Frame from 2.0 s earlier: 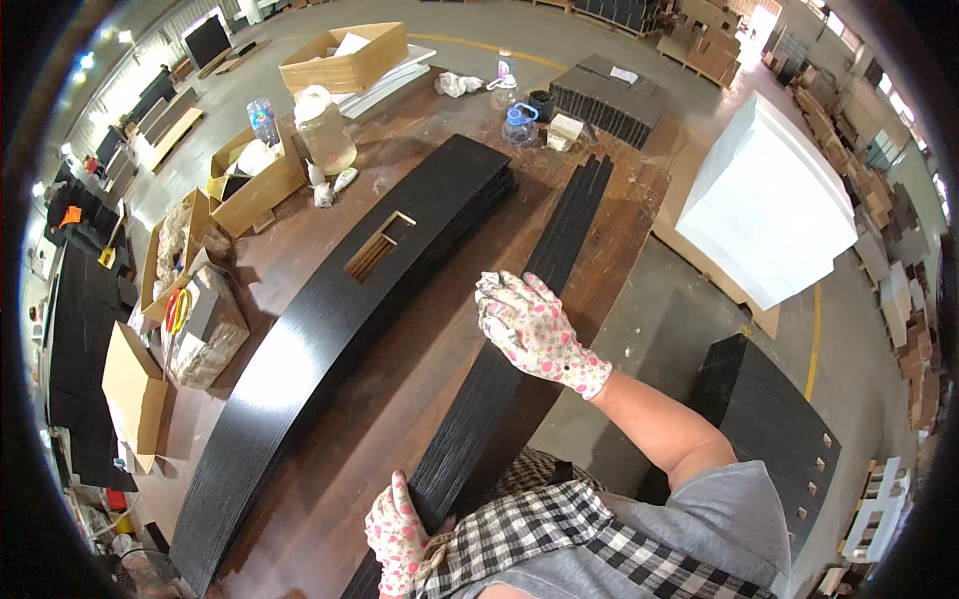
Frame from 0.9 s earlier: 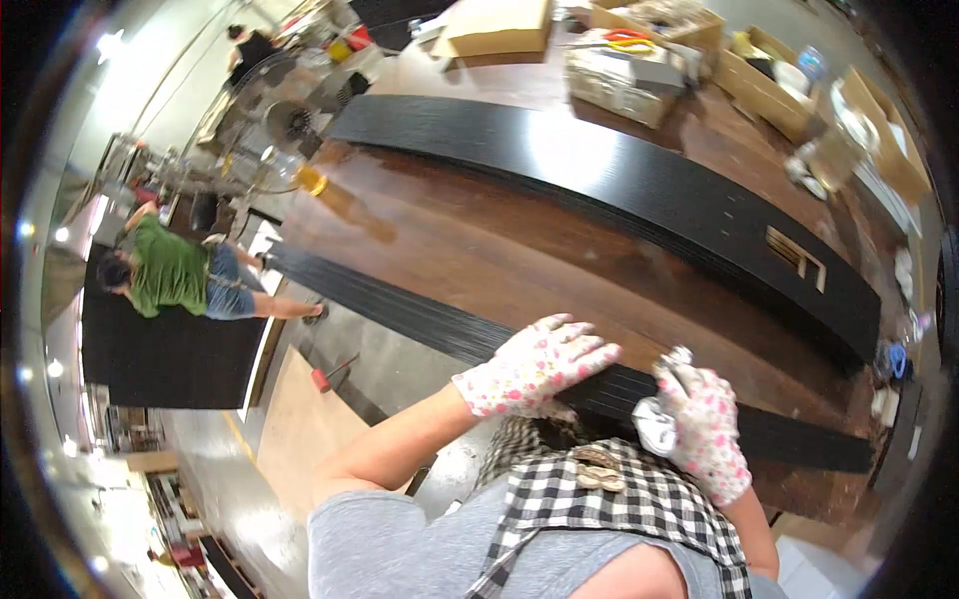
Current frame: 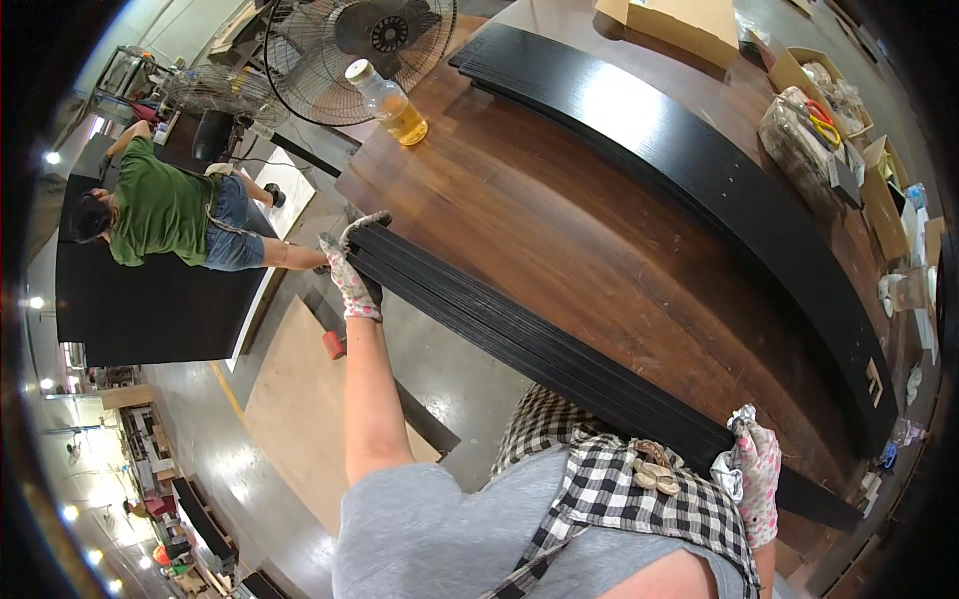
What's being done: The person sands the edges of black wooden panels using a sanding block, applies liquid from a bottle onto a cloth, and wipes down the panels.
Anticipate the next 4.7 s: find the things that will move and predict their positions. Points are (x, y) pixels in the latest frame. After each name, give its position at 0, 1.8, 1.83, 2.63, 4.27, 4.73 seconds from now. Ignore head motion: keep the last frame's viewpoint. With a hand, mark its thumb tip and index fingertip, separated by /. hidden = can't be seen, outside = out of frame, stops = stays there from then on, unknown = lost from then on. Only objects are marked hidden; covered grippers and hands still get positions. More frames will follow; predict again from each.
stack of long black wooden panels: (577, 374) (598, 392) (595, 390) (654, 393) stops
stained white cloth: (730, 461) (708, 432) (710, 433) (816, 461) (841, 501) (836, 503)
white-capped plastic bottle of amber liquid: (390, 105) (397, 103) (407, 91) (804, 366) (830, 444) (823, 452)
left hand: (320, 235)/(369, 213) (394, 97)/(379, 80) (418, 90)/(404, 71) (778, 398)/(802, 349) (804, 461)/(835, 423) (791, 472)/(826, 426)
right hand: (728, 455)/(736, 427) (707, 432)/(714, 399) (714, 433)/(722, 399) (809, 453)/(833, 443) (838, 506)/(851, 500) (833, 508)/(848, 502)

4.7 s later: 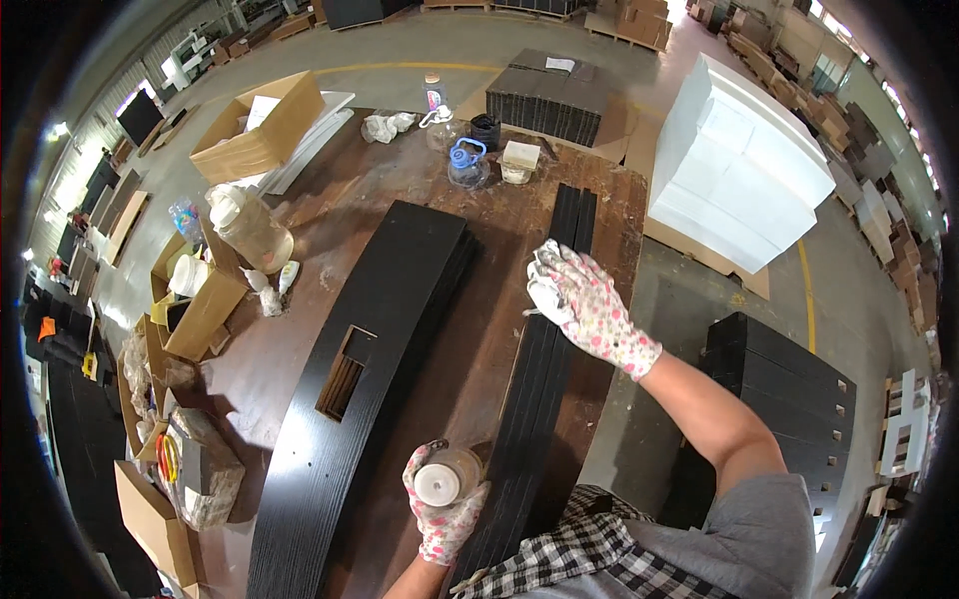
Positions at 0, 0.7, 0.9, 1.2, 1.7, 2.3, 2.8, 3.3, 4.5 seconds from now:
stack of long black wooden panels: (517, 464) (517, 464) (517, 464) (517, 464) (517, 464) (517, 464) (517, 464) (499, 533) outside
stained white cloth: (545, 292) (552, 300) (589, 182) (528, 285) (529, 314) (524, 386) (541, 323) (498, 554) outside
white-capped plastic bottle of amber liquid: (447, 479) (447, 477) (457, 473) (442, 475) (445, 475) (442, 475) (392, 481) (403, 481) (403, 481)
left hand: (491, 488)/(424, 449) (481, 490)/(412, 453) (489, 488)/(422, 446) (477, 489)/(406, 448) (478, 490)/(410, 448) (478, 488)/(415, 447) (424, 486)/(364, 459) outside/(429, 581) outside
right hand: (552, 296)/(542, 259) (561, 299)/(555, 260) (594, 194)/(600, 180) (538, 280)/(527, 249) (532, 308)/(520, 268) (521, 395)/(501, 351) (534, 328)/(520, 299) (501, 535)/(469, 515) outside

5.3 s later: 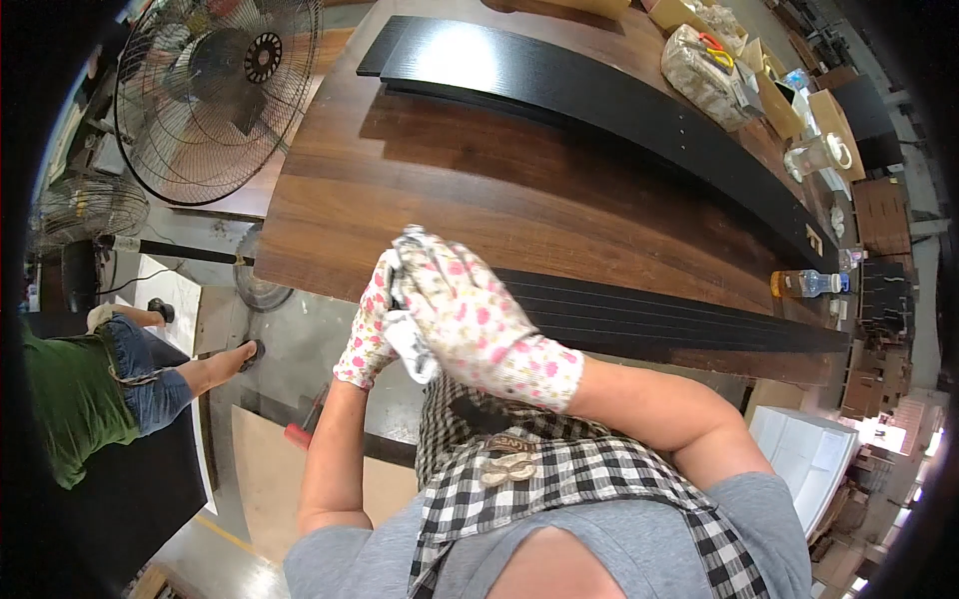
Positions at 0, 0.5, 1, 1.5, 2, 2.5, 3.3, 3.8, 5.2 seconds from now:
stack of long black wooden panels: (652, 320) (641, 316) (637, 304) (628, 310) (655, 317) (643, 311) (653, 307) (711, 312) (786, 340)
stained white cloth: (405, 326) (468, 337) (620, 341) (608, 345) (475, 342) (535, 331) (702, 310) (775, 323) (833, 344)
left hand: (431, 309)/(407, 253) (485, 323)/(457, 258) (412, 368)/(382, 248) (507, 378)/(467, 245) (479, 321)/(454, 252) (475, 321)/(454, 250) (460, 331)/(398, 188) (634, 337)/(666, 274) (720, 355)/(745, 305)
right hand: (440, 326)/(415, 277) (485, 335)/(461, 282) (612, 312)/(617, 270) (603, 320)/(602, 270) (485, 341)/(462, 279) (535, 322)/(526, 269) (693, 306)/(716, 285) (775, 320)/(784, 306) (833, 338)/(831, 330)

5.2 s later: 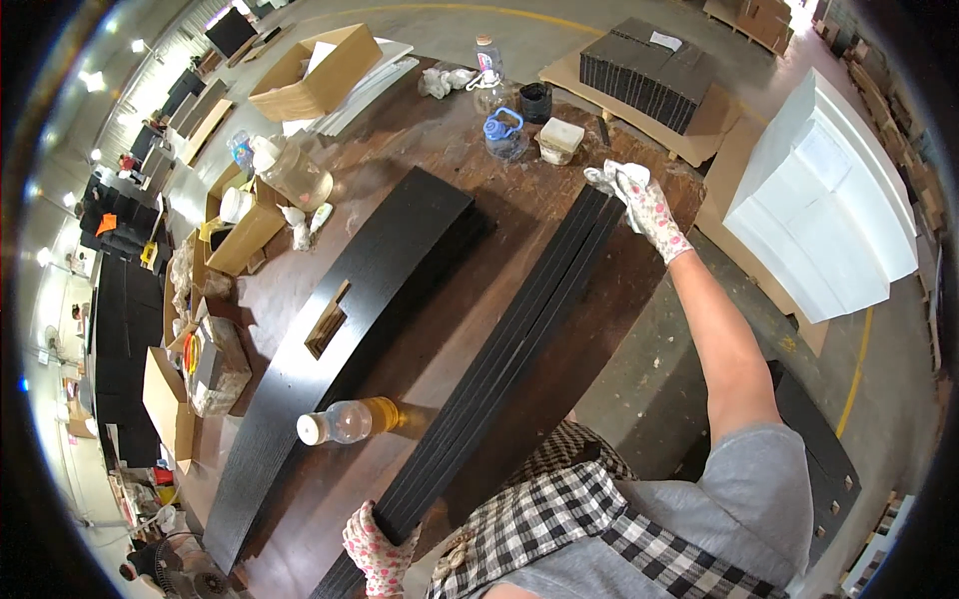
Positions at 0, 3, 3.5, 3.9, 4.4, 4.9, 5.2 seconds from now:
stack of long black wooden panels: (457, 431) (497, 573) (546, 553) (418, 569) (424, 561) (439, 553) (428, 557)
stained white cloth: (614, 180) hidden hidden (734, 72) hidden hidden hidden
left hand: (414, 532)/(363, 504) outside outside outside outside outside outside

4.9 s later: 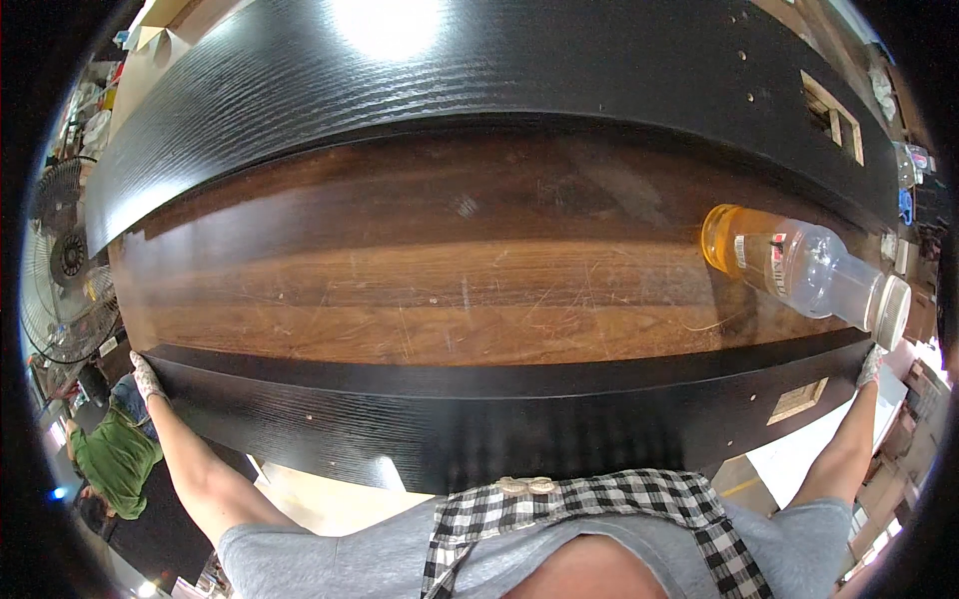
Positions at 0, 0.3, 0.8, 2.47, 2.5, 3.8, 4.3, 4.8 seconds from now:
stack of long black wooden panels: (517, 422) (496, 422) (492, 344) (528, 393) (538, 392) (599, 331) (603, 344) (556, 361)
stained white cloth: hidden hidden hidden (864, 320) (875, 326) (862, 346) (874, 378) (693, 195)
white-capped plastic bottle of amber liquid: (799, 267) (799, 267) (799, 267) (799, 267) (799, 267) (799, 267) (799, 267) (696, 244)
left hand: (129, 350)/(145, 351) (154, 343)/(145, 358) (266, 369)/(280, 345) (406, 416)/(419, 372) (413, 414)/(426, 375) (462, 379)/(472, 317) (487, 384)/(507, 318) (513, 388)/(518, 322)
right hand: (883, 339)/(873, 337) (895, 341)/(885, 344) (877, 341)/(871, 329) (856, 324)/(856, 313) (867, 325)/(866, 312) (866, 343)/(863, 334) (880, 375)/(887, 361) (716, 211)/(754, 172)

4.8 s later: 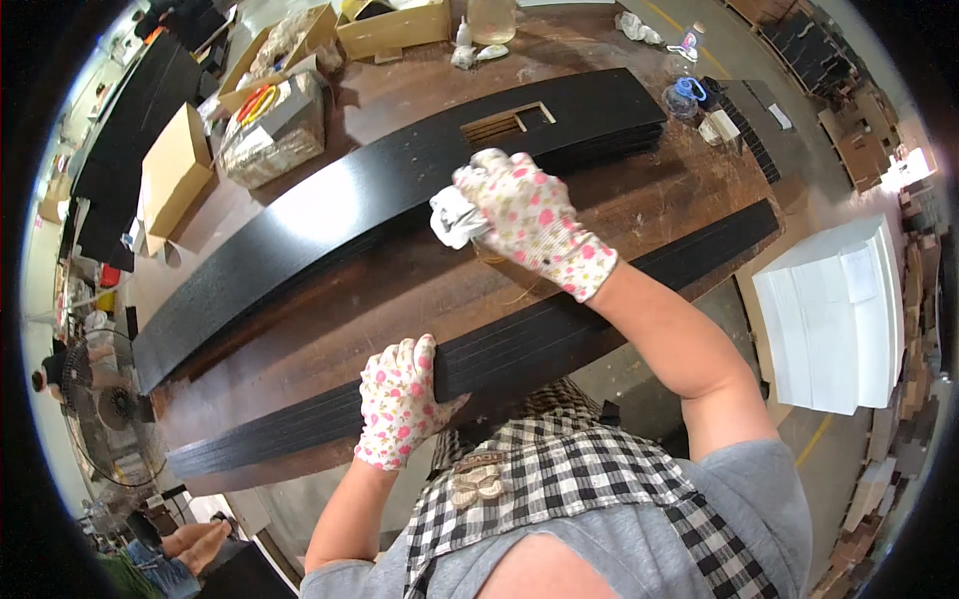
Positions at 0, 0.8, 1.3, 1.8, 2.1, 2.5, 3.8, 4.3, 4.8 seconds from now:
stack of long black wooden panels: (472, 362) (468, 364) (458, 366) (450, 363) (469, 354) (464, 353) stops
stained white cloth: (456, 217) (592, 153) (546, 284) (470, 363) (620, 261) (578, 279) (601, 305) (539, 332) (474, 356)
white-capped plastic bottle of amber liquid: (489, 240) (555, 204) (537, 198) stops
right hand: (481, 216)/(472, 183) (596, 162)/(597, 126) (547, 294)/(533, 250) (484, 364)/(484, 313) (597, 283)/(610, 253) (576, 287)/(587, 252) (603, 312)/(609, 293) (520, 348)/(526, 307) (495, 355)/(492, 318)

